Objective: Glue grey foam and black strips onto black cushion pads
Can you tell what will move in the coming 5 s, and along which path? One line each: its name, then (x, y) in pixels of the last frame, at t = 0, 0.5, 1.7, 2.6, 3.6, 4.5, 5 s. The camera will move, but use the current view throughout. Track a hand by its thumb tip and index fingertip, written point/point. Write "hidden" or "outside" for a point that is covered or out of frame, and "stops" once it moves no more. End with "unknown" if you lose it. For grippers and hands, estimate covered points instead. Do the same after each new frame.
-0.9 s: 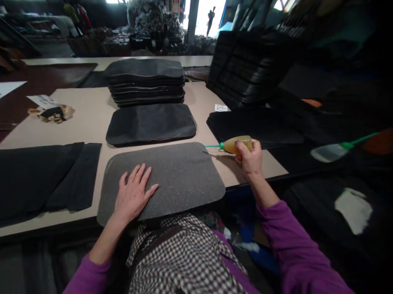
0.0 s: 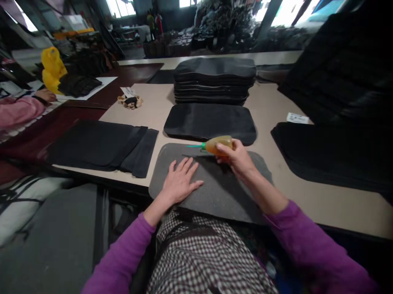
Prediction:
amber glue bottle with green nozzle: (218, 146) (183, 140) (232, 138) (188, 177) (207, 194) (304, 221) (340, 233)
left hand: (203, 182)/(199, 164) (204, 182)/(200, 164) (203, 181)/(199, 164) (162, 164)/(172, 164) (171, 175)/(173, 165) (169, 174)/(172, 163) (165, 172)/(169, 163)
right hand: (218, 144)/(225, 141) (176, 143)/(189, 134) (227, 138)/(238, 132) (182, 178)/(192, 170) (199, 202)/(208, 183) (296, 226)/(303, 207) unknown

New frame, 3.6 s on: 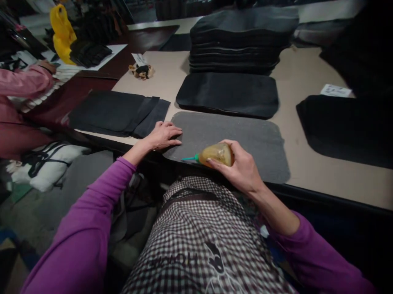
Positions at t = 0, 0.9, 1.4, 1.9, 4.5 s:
amber glue bottle with green nozzle: (216, 154) (310, 183) (344, 196) (384, 210) hidden
left hand: (181, 142)/(183, 134) (178, 142)/(182, 133) (175, 140)/(179, 133) (176, 140)/(178, 132) (145, 119)/(144, 119)
right hand: (207, 160)/(218, 146) (301, 186)/(314, 172) unknown

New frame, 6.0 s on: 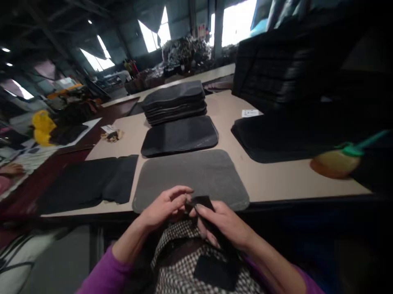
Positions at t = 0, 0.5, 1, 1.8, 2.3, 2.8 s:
black fabric strip: (216, 235) (208, 208) (206, 185) (209, 181) stops
left hand: (189, 199)/(194, 197) (192, 167)/(189, 171) (199, 154)/(196, 155) (199, 156)/(200, 157) (203, 159)/(199, 156) (202, 160)/(200, 157)
right hand: (196, 205)/(191, 215) (214, 215)/(212, 200) (213, 198)/(212, 203) (215, 199)/(217, 200) (213, 206)/(214, 208) (219, 216)/(213, 208)

